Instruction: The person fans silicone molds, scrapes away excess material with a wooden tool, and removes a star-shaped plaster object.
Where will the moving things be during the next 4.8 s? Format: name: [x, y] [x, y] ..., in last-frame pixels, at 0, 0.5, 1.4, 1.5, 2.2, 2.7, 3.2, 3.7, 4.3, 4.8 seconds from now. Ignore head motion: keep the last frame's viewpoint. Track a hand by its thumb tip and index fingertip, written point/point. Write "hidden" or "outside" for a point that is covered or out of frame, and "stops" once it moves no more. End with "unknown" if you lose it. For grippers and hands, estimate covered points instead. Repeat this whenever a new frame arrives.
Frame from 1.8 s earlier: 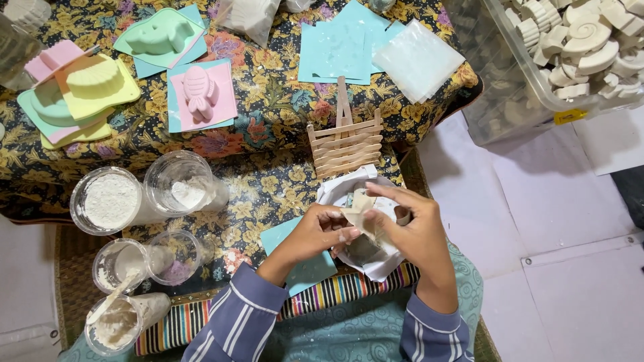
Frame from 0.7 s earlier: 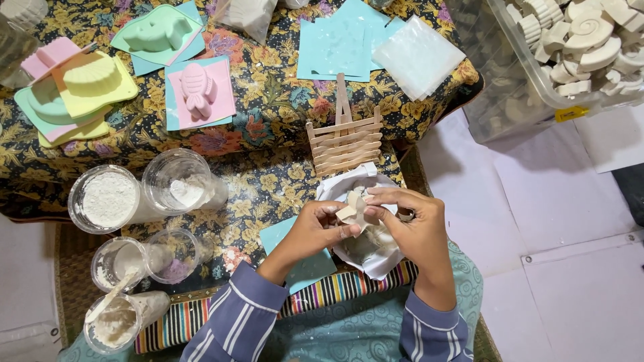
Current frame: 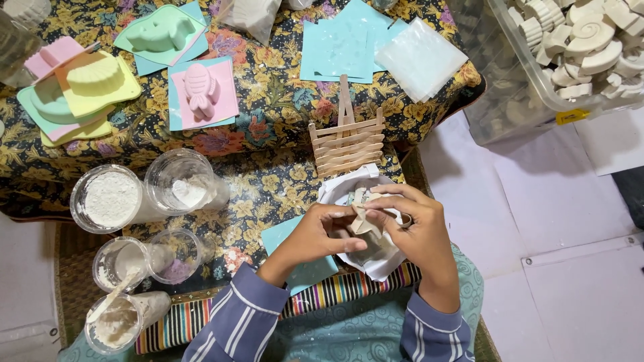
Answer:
star-shaped plaster piece: [363, 218] [361, 209] [360, 223] [360, 223] [358, 234] [356, 231] [357, 227] [357, 223] [353, 209] [354, 198]
left hand: [360, 246]/[363, 224] [356, 224]/[359, 199] [353, 223]/[357, 230] [354, 225]/[360, 227] [355, 241]/[358, 238] [353, 238]/[355, 238] [350, 236]/[360, 224] [349, 233]/[358, 221] [355, 223]/[353, 200] [357, 219]/[351, 191]
right hand: [368, 212]/[368, 209] [369, 194]/[368, 199] [362, 216]/[360, 206] [361, 216]/[360, 214] [359, 218]/[353, 210] [360, 221]/[355, 210] [367, 216]/[365, 220] [370, 208]/[370, 217] [371, 203]/[363, 209] [363, 196]/[368, 194]

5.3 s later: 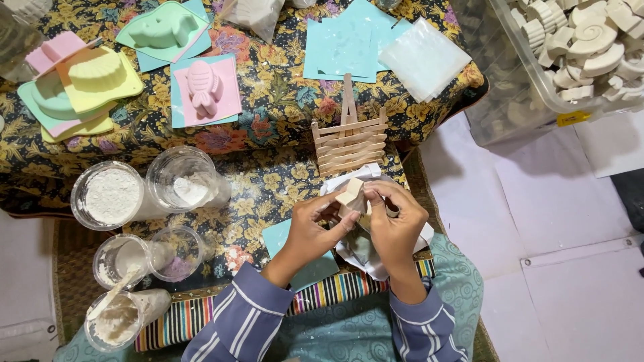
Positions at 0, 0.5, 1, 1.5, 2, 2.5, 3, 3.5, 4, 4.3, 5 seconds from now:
star-shaped plaster piece: [351, 198] [352, 206] [349, 208] [346, 211] [349, 213] [346, 214] [347, 213] [347, 212] [348, 214] stops
small gray sandpaper piece: hidden [406, 193] [404, 192] [379, 205] [375, 205] [372, 201] [367, 199] [376, 203] [382, 208] stops
left hand: [353, 215]/[346, 189] [353, 216]/[352, 198] [342, 204]/[355, 192] [354, 219]/[357, 202] [351, 219]/[358, 208] [352, 222]/[357, 211] [353, 219]/[356, 221] [352, 219]/[357, 212] [352, 223]/[359, 215] stops
right hand: [367, 187]/[364, 192] [413, 189]/[391, 182] [393, 185]/[395, 184] [371, 208]/[371, 202] [369, 208]/[371, 206] [363, 210]/[364, 185] [356, 200]/[368, 202] [365, 208]/[372, 204] [365, 212]/[379, 212] [363, 211]/[378, 216] [364, 204]/[380, 212]

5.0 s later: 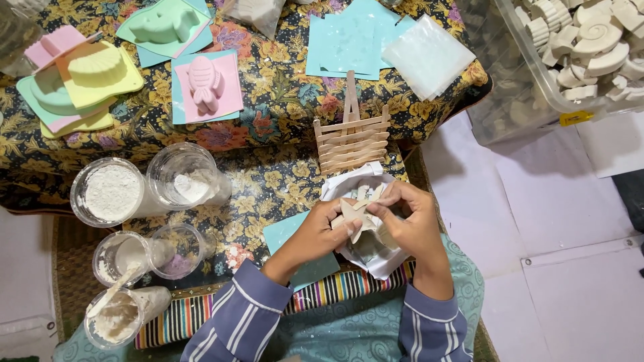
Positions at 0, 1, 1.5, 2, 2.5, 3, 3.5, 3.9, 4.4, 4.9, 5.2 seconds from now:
small gray sandpaper piece: [388, 206] [384, 209] [384, 206] [384, 206] [381, 211] [403, 194] [386, 201] [384, 202] [396, 203] [390, 205] [403, 194]
left hand: [353, 222]/[362, 216] [357, 223]/[359, 221] [359, 221]/[360, 218] [357, 219]/[357, 220] [356, 218]/[353, 220] [354, 217]/[359, 210] [354, 219]/[360, 211] [352, 219]/[356, 214] [354, 214]/[356, 213] [356, 230]/[353, 228] [357, 216]/[361, 200]
right hand: [368, 202]/[383, 210] [360, 200]/[376, 211] [359, 197]/[375, 208] [362, 190]/[378, 206] [352, 199]/[371, 214] [384, 185]/[396, 198] [364, 191]/[380, 205] [363, 191]/[379, 205] [375, 197]/[390, 205] [355, 208]/[358, 193] [377, 183]/[378, 191]

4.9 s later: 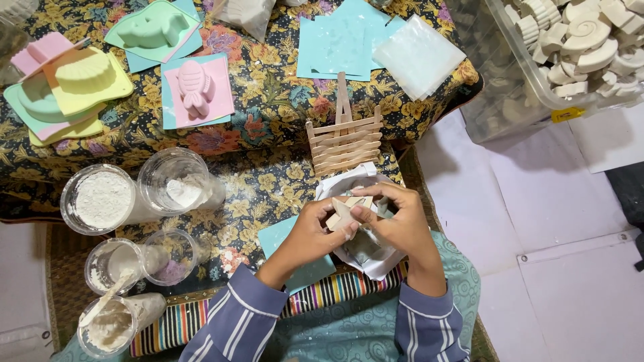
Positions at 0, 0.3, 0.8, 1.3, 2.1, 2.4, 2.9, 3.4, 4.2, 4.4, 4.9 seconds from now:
small gray sandpaper piece: [383, 206] [395, 195] [382, 207] [395, 195] [383, 207] [401, 201] [374, 200] [376, 202] stops
left hand: [350, 232]/[347, 230] [350, 217]/[354, 202] [351, 218]/[354, 199] [348, 226]/[342, 191] [347, 218]/[346, 188] [343, 212]/[346, 188] [341, 207]/[349, 195] [347, 213]/[353, 199] stops
right hand: [348, 210]/[352, 194] [370, 184]/[371, 192] [350, 212]/[353, 199] [406, 187]/[371, 185] [363, 205]/[365, 203] [398, 192]/[373, 181] [356, 199]/[367, 199] stops

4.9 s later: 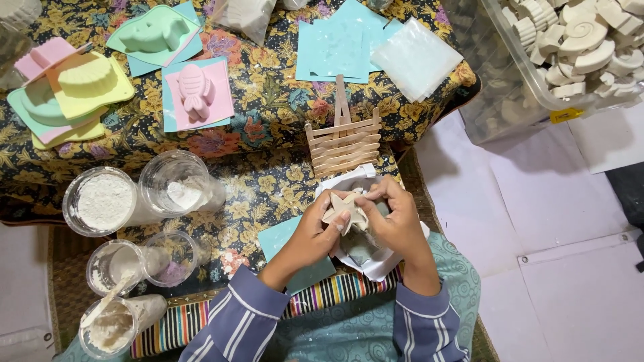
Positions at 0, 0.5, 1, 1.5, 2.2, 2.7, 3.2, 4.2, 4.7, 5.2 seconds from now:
star-shaped plaster piece: [344, 210] [345, 210] [344, 211] [341, 198] [340, 203] [340, 205] [339, 205] [341, 209] stops
small gray sandpaper piece: [378, 204] [380, 212] [395, 196] [385, 202] [376, 209] [377, 211] [375, 209] [379, 206] [379, 206] [386, 190]
left hand: [343, 213]/[354, 201] [344, 215]/[354, 202] [352, 218]/[348, 199] [339, 206]/[347, 203] [340, 204]/[345, 211] [341, 206]/[342, 216] [342, 205]/[343, 216] [346, 208]/[346, 224] [347, 210]/[345, 226] [346, 213]/[352, 223]
right hand: [356, 197]/[369, 202] [359, 215]/[370, 213] [387, 194]/[392, 196] [370, 201]/[380, 201] [355, 207]/[366, 210] [355, 209]/[367, 215] [352, 205]/[367, 213] [359, 197]/[375, 209] [363, 196]/[375, 209] [386, 182]/[391, 190]

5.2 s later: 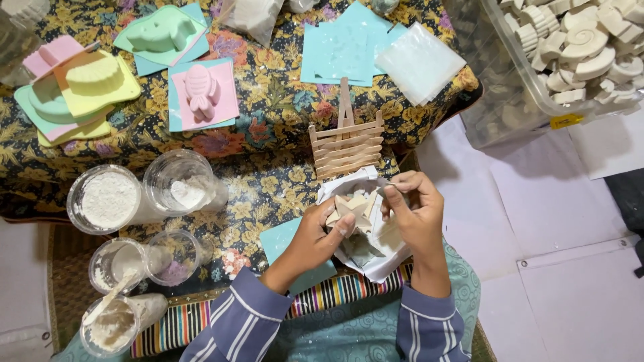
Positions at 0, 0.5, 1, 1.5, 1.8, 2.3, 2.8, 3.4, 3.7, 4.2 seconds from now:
star-shaped plaster piece: [348, 211] [347, 205] [346, 207] [346, 207] [346, 207] [345, 205] [346, 206] [340, 201] [344, 203] [346, 205]
small gray sandpaper piece: [390, 192] [382, 204] [375, 209] [379, 202] [378, 205] [372, 212] [381, 207] [395, 192] [380, 204] [381, 205]
left hand: [352, 214]/[357, 224] [352, 211]/[358, 213] [352, 212]/[353, 216] [353, 210]/[355, 213] [353, 210]/[353, 215] [350, 209]/[354, 213] [350, 209]/[357, 206] [343, 203]/[348, 193] [342, 203]/[351, 186] [347, 208]/[354, 193]
right hand: [391, 184]/[396, 192] [366, 193]/[376, 200] [361, 192]/[372, 207] [366, 190]/[376, 205] [366, 191]/[374, 206] [363, 196]/[367, 212] [365, 190]/[369, 202] [394, 194]/[397, 188] [368, 202]/[374, 204] [363, 196]/[373, 206]

